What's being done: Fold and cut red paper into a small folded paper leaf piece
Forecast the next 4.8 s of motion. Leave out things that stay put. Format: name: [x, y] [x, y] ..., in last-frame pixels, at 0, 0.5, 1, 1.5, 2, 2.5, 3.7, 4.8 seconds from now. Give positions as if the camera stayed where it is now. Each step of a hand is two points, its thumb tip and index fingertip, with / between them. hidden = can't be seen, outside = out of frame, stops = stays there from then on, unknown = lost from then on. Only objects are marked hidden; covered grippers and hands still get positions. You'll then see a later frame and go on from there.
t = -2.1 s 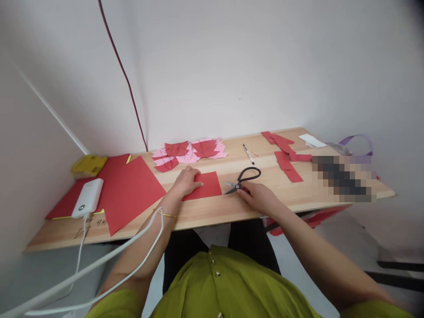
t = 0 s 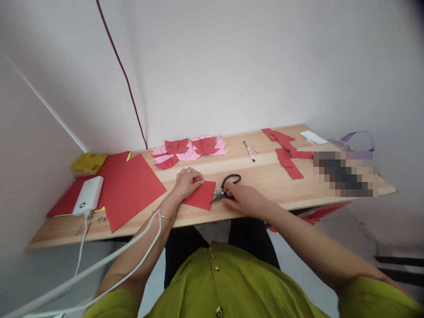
black-handled scissors: [226, 190] [227, 190] [227, 191] [227, 193] [223, 196] [221, 198] [214, 200] [208, 201]
left hand: [201, 181]/[201, 180] [203, 187]/[211, 184] [204, 191]/[211, 185] [205, 192]/[211, 185] [205, 192]/[210, 184] [206, 192]/[211, 185] [195, 194]/[202, 189] [195, 195]/[203, 191]
right hand: [226, 199]/[227, 194] [230, 200]/[229, 197] [232, 202]/[227, 197] [230, 205]/[228, 203] [226, 207]/[224, 204] [223, 210]/[221, 208] [218, 213]/[216, 210] [211, 214]/[209, 210]

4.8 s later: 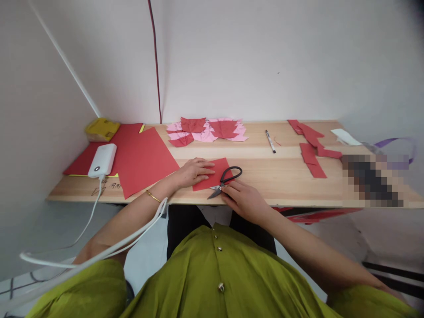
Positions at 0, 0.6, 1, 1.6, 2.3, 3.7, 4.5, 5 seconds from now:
black-handled scissors: [225, 184] [220, 186] [216, 186] [218, 191] [274, 163] [278, 166] [280, 156] [275, 140]
large red paper sheet: [147, 162] [147, 162] [147, 162] [147, 162] [147, 162] [142, 154] stops
left hand: [208, 177]/[216, 174] [208, 178]/[215, 173] [209, 178]/[215, 174] [208, 178]/[215, 173] [184, 167]/[181, 155] [143, 145]/[130, 144] [142, 148]/[130, 151] [142, 153]/[129, 148]
right hand: [224, 197]/[221, 193] [219, 199]/[216, 195] [214, 200]/[212, 196] [221, 206]/[216, 199] [268, 171]/[266, 165] [227, 183]/[220, 171] [261, 165]/[257, 157] [258, 147]/[255, 144]

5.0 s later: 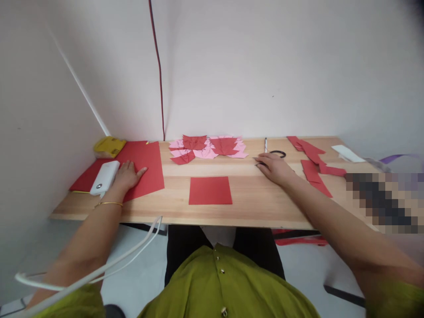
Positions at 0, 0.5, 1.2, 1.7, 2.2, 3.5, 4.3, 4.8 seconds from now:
small red paper square: [210, 190] [208, 192] [238, 141] [265, 139] [269, 147] stops
small red paper square: hidden hidden [211, 188] [211, 192] [213, 189] [226, 174] [222, 167] [219, 180]
left hand: [145, 169]/[132, 164] [173, 158]/[165, 147] [214, 154]/[222, 156] [218, 190]/[216, 178] [217, 182]/[214, 178] unknown
right hand: [258, 164]/[255, 160] [220, 190]/[217, 177] [248, 145]/[242, 147] [276, 142]/[276, 145] [247, 149]/[247, 146] [235, 162]/[234, 164] [237, 153]/[232, 152] [234, 167]/[226, 155]

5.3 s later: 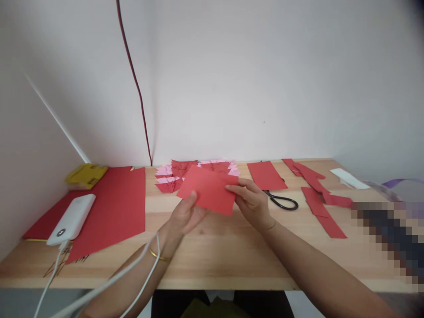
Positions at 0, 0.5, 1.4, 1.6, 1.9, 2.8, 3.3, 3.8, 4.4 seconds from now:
small red paper square: [209, 190] [204, 186] [206, 191] [206, 189] [207, 191] [209, 193] [198, 186] [196, 185] [192, 195]
left hand: [192, 188]/[205, 177] [198, 188]/[207, 180] [212, 199]/[210, 184] [214, 200]/[212, 189] [215, 200]/[211, 189] [216, 201]/[213, 189] [205, 191]/[202, 183] [203, 193]/[200, 189] [198, 204]/[195, 196]
right hand: [234, 192]/[227, 188] [226, 200]/[228, 201] [224, 195]/[220, 193] [224, 195]/[222, 197] [223, 196]/[223, 200] [225, 193]/[223, 195] [219, 201]/[219, 201] [214, 207]/[218, 209] [213, 219]/[217, 219]

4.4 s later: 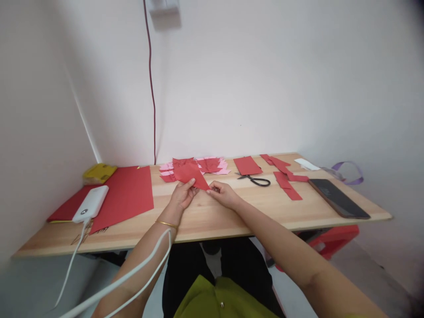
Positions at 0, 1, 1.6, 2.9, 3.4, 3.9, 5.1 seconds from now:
small red paper square: [191, 175] [198, 180] [200, 182] [202, 180] [200, 179] [196, 174] [197, 177]
left hand: [196, 180]/[193, 177] [202, 185]/[201, 181] [204, 186]/[202, 182] [209, 192]/[209, 191] [206, 189]/[207, 186] [203, 185]/[202, 183] [198, 180]/[196, 178]

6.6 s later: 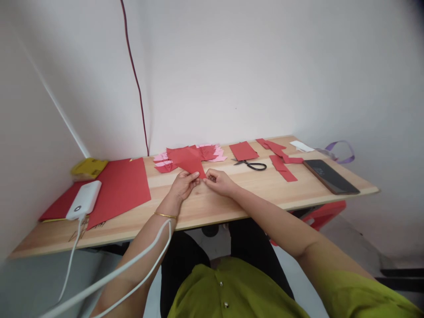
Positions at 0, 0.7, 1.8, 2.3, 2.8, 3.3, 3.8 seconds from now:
small red paper square: [188, 161] [195, 166] [196, 168] [201, 171] [207, 185] [203, 183] [199, 183]
left hand: [200, 174]/[197, 175] [199, 172]/[197, 170] [197, 172]/[195, 171] [192, 168]/[188, 174] [204, 180]/[204, 181] [210, 194]/[210, 190] [220, 212]/[218, 197]
right hand: [204, 180]/[208, 182] [203, 177]/[206, 181] [206, 174]/[209, 177] [208, 171]/[213, 173] [207, 181]/[210, 184] stops

